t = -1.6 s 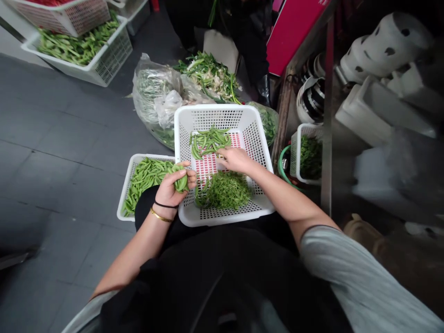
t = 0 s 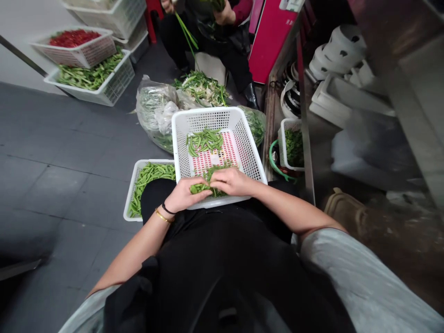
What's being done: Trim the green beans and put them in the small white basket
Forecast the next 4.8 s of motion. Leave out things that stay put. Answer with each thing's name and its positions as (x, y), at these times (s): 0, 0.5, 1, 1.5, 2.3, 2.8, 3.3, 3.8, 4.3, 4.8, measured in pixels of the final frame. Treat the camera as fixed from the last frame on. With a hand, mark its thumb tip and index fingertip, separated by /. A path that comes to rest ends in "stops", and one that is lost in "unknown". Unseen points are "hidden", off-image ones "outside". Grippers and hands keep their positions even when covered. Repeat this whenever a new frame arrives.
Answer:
handful of green beans: (198, 189) (181, 173) (191, 174) (200, 193) (201, 192) hidden hidden hidden hidden hidden
handful of green beans: hidden hidden hidden hidden hidden hidden hidden hidden (207, 161) (208, 174)
left hand: (212, 195)/(208, 190) (184, 164)/(184, 160) (201, 167)/(198, 169) (212, 194)/(213, 189) (214, 197)/(212, 190) unknown
right hand: (208, 185)/(212, 188) (216, 156)/(217, 152) (207, 170)/(211, 169) (213, 209)/(218, 207) (212, 182)/(214, 188) (223, 174)/(217, 164) (217, 141)/(221, 141) (218, 149)/(219, 150) (210, 164)/(214, 167) (230, 152)/(229, 153)

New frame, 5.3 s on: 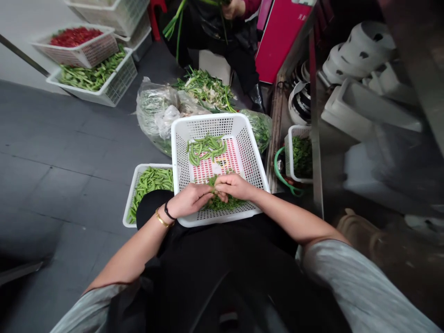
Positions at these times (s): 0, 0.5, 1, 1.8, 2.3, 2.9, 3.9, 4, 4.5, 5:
handful of green beans: (212, 188) (175, 169) (201, 183) (203, 208) (194, 197) (204, 207) (189, 186) (191, 188) (194, 165) (194, 186)
left hand: (214, 199)/(213, 205) (180, 171)/(184, 173) (202, 175)/(205, 180) (208, 205)/(210, 206) (199, 185)/(200, 190) (210, 214)/(207, 215) (190, 183)/(187, 192) (193, 182)/(191, 190) (198, 159)/(197, 164) (204, 187)/(205, 191)
right hand: (214, 188)/(218, 195) (226, 162)/(226, 156) (217, 164)/(217, 166) (211, 200)/(211, 199) (216, 184)/(218, 188) (207, 203)/(216, 208) (220, 149)/(221, 149) (220, 151)/(222, 152) (210, 164)/(210, 163) (205, 180)/(206, 182)

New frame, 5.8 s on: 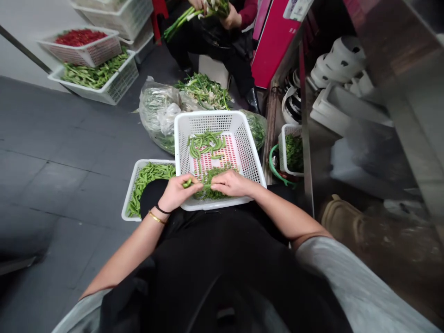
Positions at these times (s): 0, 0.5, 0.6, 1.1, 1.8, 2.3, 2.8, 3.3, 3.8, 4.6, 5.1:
handful of green beans: (188, 183) (170, 173) (175, 171) (188, 173) (207, 190) (204, 190) (169, 169) (193, 170) (202, 183) (190, 184) (173, 174)
left hand: (204, 186)/(200, 189) (177, 163)/(177, 166) (181, 166)/(178, 165) (199, 170)/(195, 175) (215, 189)/(215, 187) (216, 197)/(211, 196) (172, 159)/(176, 162) (201, 169)/(200, 172) (210, 184)/(207, 186) (204, 187)/(203, 186) (176, 164)/(179, 167)
right hand: (209, 189)/(217, 193) (211, 179)/(217, 177) (205, 170)/(214, 167) (201, 175)/(205, 172) (217, 200)/(218, 204) (214, 192)/(216, 194) (222, 169)/(225, 163) (211, 169)/(215, 168) (208, 174)/(209, 176) (209, 184)/(216, 186) (217, 181)/(216, 172)

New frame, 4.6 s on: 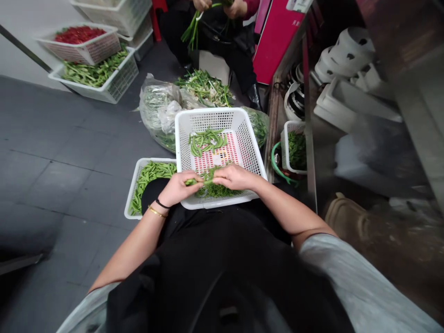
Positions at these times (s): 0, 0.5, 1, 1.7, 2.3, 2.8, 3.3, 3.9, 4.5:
handful of green beans: (191, 182) (174, 172) (179, 175) (203, 184) (203, 180) (192, 173) (178, 171) (182, 176) (199, 193)
left hand: (205, 186)/(204, 185) (177, 162)/(179, 166) (188, 165)/(186, 172) (215, 184)/(210, 182) (213, 179)/(209, 177) (208, 175)/(202, 174) (185, 164)/(183, 168) (193, 169)/(192, 173) (208, 189)/(206, 195)
right hand: (210, 182)/(217, 185) (218, 179)/(217, 171) (195, 153)/(197, 153) (212, 176)/(215, 179) (215, 175)/(218, 177) (216, 177)/(218, 177) (219, 178)/(224, 179) (206, 158)/(208, 160) (236, 158)/(234, 161)

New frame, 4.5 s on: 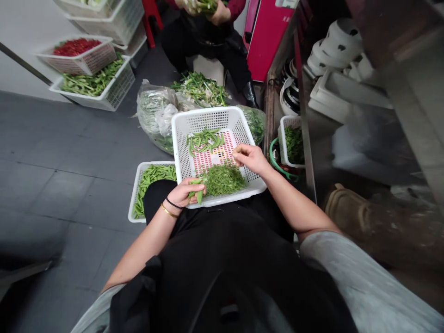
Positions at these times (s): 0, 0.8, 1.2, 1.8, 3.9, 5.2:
handful of green beans: (198, 191) (167, 172) (172, 176) (202, 180) (182, 181) (196, 186)
left hand: (205, 186)/(205, 192) (169, 164)/(174, 167) (181, 169)/(181, 174) (209, 176)/(208, 175) (193, 170)/(189, 176) (206, 181)/(204, 181)
right hand: (232, 155)/(231, 158) (217, 177)/(219, 176) (194, 157)/(196, 156) (211, 189)/(215, 187) unknown

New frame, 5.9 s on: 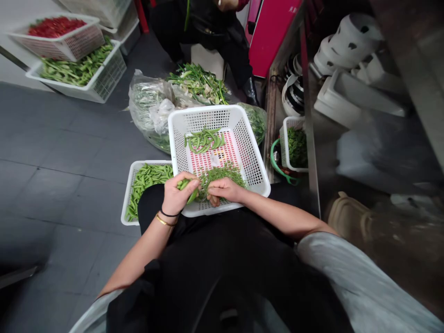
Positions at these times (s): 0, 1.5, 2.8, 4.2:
handful of green beans: (188, 189) (198, 208) (188, 193) (190, 196)
left hand: (196, 179)/(194, 181) (211, 204)/(208, 197) (200, 191)/(194, 185) (200, 186)/(198, 186)
right hand: (209, 189)/(211, 197) (215, 189)/(216, 189) (214, 191)/(216, 190) (223, 146)/(219, 142)

